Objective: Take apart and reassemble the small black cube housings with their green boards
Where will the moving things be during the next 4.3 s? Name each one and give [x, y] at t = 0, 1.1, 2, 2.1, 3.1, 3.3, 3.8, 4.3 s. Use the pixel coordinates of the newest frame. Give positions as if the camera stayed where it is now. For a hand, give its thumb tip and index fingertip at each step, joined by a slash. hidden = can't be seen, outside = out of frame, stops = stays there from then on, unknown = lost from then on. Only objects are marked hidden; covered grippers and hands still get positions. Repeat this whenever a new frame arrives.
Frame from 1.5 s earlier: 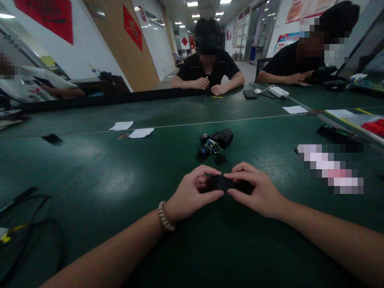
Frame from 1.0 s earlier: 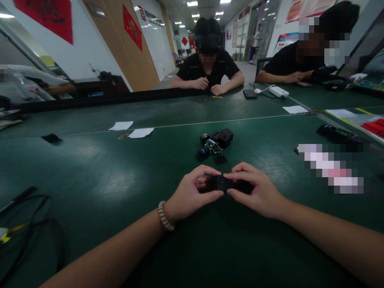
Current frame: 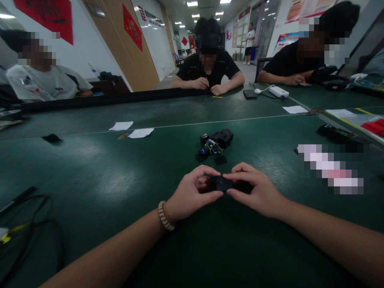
left hand: [222, 197]/[219, 177] [222, 197]/[218, 177] [221, 198]/[219, 179] [220, 194]/[219, 179] [218, 193]/[219, 184] [218, 194]/[219, 184] stops

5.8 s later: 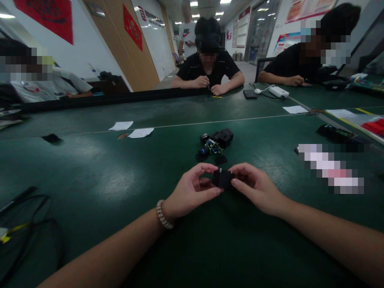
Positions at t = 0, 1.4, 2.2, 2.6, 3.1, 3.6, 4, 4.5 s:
left hand: [220, 193]/[218, 172] [224, 196]/[214, 174] [217, 181]/[220, 173] [221, 189]/[221, 170] [218, 178]/[218, 178] [212, 171]/[219, 177] [218, 177]/[222, 178] [220, 186]/[222, 175]
right hand: [231, 183]/[228, 176] [231, 186]/[225, 182] [232, 189]/[228, 175] [229, 192]/[230, 170] [229, 193]/[227, 176] [231, 182]/[227, 173] [230, 187]/[229, 174] [232, 188]/[231, 183]

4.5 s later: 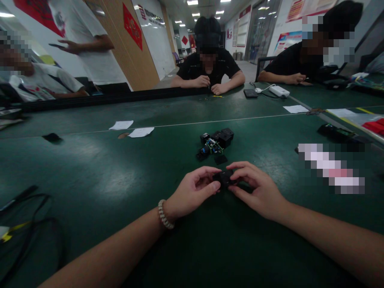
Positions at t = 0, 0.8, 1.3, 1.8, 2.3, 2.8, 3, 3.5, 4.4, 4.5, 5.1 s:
left hand: [221, 186]/[222, 174] [221, 192]/[221, 173] [222, 190]/[221, 171] [222, 187]/[222, 172] [217, 179]/[219, 169] [220, 187]/[221, 170] [219, 186]/[221, 174] [222, 194]/[221, 174] [217, 179]/[218, 168] [217, 178]/[217, 168] [215, 175]/[215, 165]
right hand: [232, 188]/[232, 183] [233, 189]/[234, 176] [233, 186]/[232, 174] [234, 180]/[233, 168] [232, 186]/[228, 173] [229, 190]/[228, 168] [230, 184]/[227, 175] [235, 175]/[229, 184] [231, 187]/[229, 165] [232, 187]/[228, 165] [231, 189]/[228, 175]

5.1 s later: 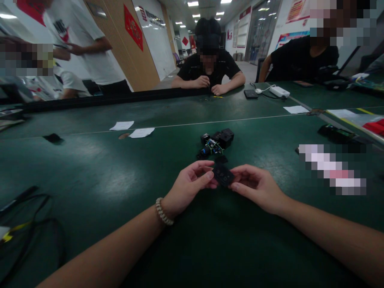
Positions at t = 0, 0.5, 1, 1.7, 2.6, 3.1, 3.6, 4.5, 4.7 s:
left hand: [215, 175]/[215, 165] [215, 176]/[214, 163] [221, 186]/[221, 172] [222, 194]/[221, 175] [220, 188]/[217, 169] [219, 187]/[217, 171] [218, 185]/[217, 171] [221, 189]/[219, 172] [222, 189]/[221, 171]

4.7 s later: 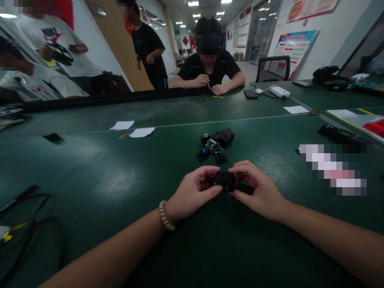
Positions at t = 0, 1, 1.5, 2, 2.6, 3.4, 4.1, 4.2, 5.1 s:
left hand: [222, 190]/[221, 171] [223, 195]/[219, 173] [220, 186]/[217, 170] [218, 182]/[217, 169] [218, 193]/[221, 172] [217, 194]/[223, 180] [211, 190]/[219, 181] [211, 189]/[219, 181] [217, 192]/[222, 185]
right hand: [233, 191]/[228, 174] [233, 189]/[231, 176] [235, 188]/[232, 177] [232, 191]/[231, 190] [231, 190]/[226, 174] [237, 191]/[230, 180] [230, 197]/[228, 180] [229, 198]/[227, 181] [232, 192]/[238, 175]

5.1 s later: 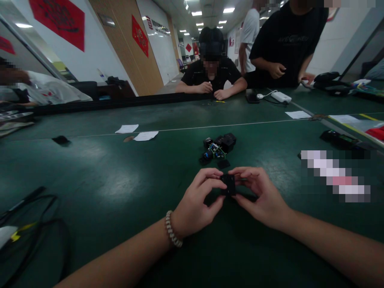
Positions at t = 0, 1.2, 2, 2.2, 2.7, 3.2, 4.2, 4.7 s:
left hand: [221, 196]/[226, 189] [222, 193]/[221, 180] [220, 185]/[221, 178] [220, 184]/[221, 176] [219, 182]/[219, 173] [222, 189]/[219, 174] [219, 183]/[221, 174] [222, 187]/[220, 175]
right hand: [235, 196]/[241, 180] [234, 195]/[237, 177] [236, 187]/[235, 177] [236, 188]/[236, 180] [236, 188]/[237, 178] [235, 184]/[238, 176] [236, 185]/[234, 168] [234, 191]/[232, 184]

